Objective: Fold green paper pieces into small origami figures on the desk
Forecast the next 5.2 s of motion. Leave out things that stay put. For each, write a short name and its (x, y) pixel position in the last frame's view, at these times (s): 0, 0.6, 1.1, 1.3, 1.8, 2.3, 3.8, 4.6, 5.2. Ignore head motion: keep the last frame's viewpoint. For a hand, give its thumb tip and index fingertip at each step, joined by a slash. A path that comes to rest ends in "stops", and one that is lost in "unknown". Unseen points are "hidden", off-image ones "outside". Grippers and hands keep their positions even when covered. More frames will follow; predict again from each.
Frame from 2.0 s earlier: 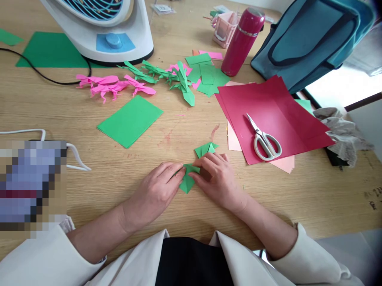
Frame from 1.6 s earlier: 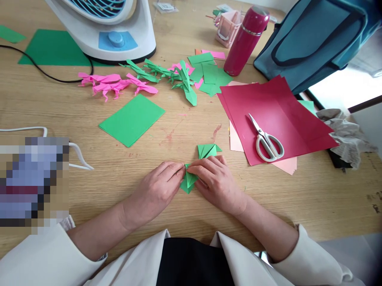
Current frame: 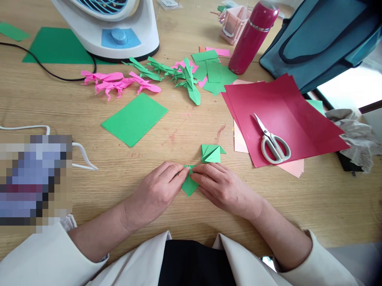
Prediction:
right hand: (199, 185)/(192, 181) (199, 185)/(190, 178) (203, 186)/(191, 182) (203, 185)/(191, 181) (204, 183)/(193, 177) (203, 181)/(196, 175) (206, 186)/(192, 178) stops

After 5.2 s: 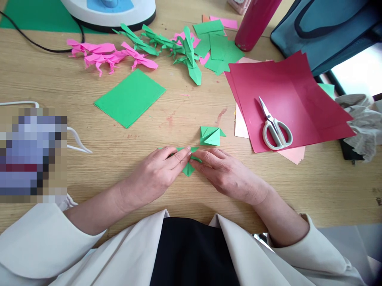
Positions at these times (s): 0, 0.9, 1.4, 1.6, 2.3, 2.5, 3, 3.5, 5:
left hand: (177, 165)/(194, 156) (177, 166)/(190, 156) (178, 167)/(190, 156) (177, 167)/(190, 157) (179, 169)/(191, 164) (175, 170)/(192, 167) (174, 170)/(191, 167) (175, 170)/(192, 168) (172, 175)/(192, 169)
right hand: (203, 171)/(188, 163) (203, 171)/(190, 162) (206, 172)/(189, 163) (204, 172)/(190, 163) (204, 164)/(189, 155) (204, 164)/(188, 156) (204, 164)/(189, 156) (200, 165)/(190, 156) (212, 172)/(198, 167)

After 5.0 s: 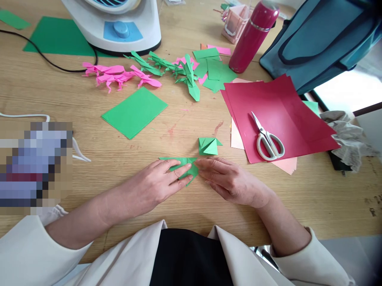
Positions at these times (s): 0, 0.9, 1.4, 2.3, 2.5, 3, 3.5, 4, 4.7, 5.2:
left hand: (171, 184)/(191, 178) (182, 167)/(183, 155) (183, 162)/(179, 158) (178, 169)/(189, 168) (180, 171)/(190, 170) (178, 174)/(193, 171) (177, 175)/(193, 170) (176, 176)/(194, 171) (173, 177)/(193, 171) (174, 183)/(192, 178)
right hand: (210, 182)/(197, 177) (201, 182)/(191, 174) (201, 183)/(190, 175) (203, 177)/(192, 172) (203, 177)/(192, 171) (203, 174)/(192, 170) (203, 178)/(192, 174) (203, 183)/(193, 182) (200, 188)/(189, 183) (201, 187)/(191, 184)

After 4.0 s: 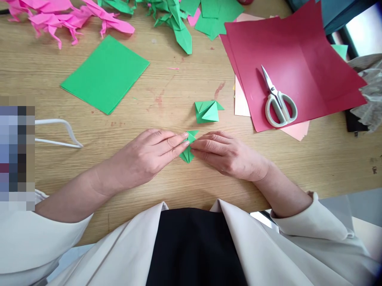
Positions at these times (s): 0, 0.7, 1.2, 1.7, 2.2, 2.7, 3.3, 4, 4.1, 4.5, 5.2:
left hand: (171, 154)/(191, 146) (169, 155)/(191, 146) (170, 162)/(190, 155) (168, 159)/(188, 154) (168, 159)/(186, 153) (167, 155)/(186, 148) (172, 150)/(189, 139) (154, 147)/(186, 141) (157, 148)/(184, 143) (154, 153)/(181, 146) (175, 160)/(183, 139)

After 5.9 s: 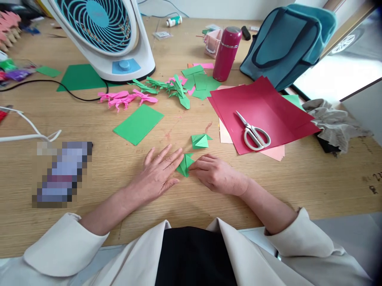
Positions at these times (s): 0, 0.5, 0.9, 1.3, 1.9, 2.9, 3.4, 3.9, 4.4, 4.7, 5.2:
folded green origami piece: (185, 165) (187, 164) (180, 163) (172, 158) (158, 151) stops
folded green origami piece: (200, 141) (200, 141) (200, 141) (199, 141) (201, 142) (202, 147) (204, 145) (198, 156) (192, 167) (194, 167) (196, 167)
left hand: (180, 179)/(185, 156) (189, 191)/(193, 160) (181, 182)/(186, 160) (183, 152)/(185, 142) (196, 150)/(197, 147) (205, 156)/(205, 137) (196, 148)/(202, 147) (192, 149)/(193, 143) (186, 161)/(190, 160) (191, 168)/(197, 168) (193, 172)/(200, 170)
right hand: (196, 176)/(191, 178) (197, 176)/(190, 176) (208, 153)/(199, 150) (205, 148)/(201, 138) (209, 144)/(206, 136) (207, 141)/(207, 135) (208, 139)/(208, 143) (204, 154)/(205, 150) (200, 169)/(199, 167) (201, 166)/(201, 168) (204, 166)/(203, 170)

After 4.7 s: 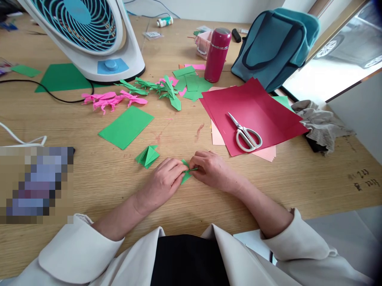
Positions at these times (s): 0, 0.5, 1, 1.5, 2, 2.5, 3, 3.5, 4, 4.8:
left hand: (183, 172)/(188, 172) (184, 176)/(192, 174) (180, 180)/(192, 174) (181, 179)/(194, 169) (187, 174)/(191, 174) (188, 171)/(189, 172) (186, 169)/(187, 172) stops
right hand: (193, 170)/(192, 171) (195, 170)/(195, 174) (197, 178)/(194, 177) (198, 177)/(197, 179) (197, 173)/(197, 176) (196, 173)/(197, 174) (198, 170)/(200, 175) (199, 171)/(198, 173) (202, 176)/(193, 174) (200, 177)/(194, 175)

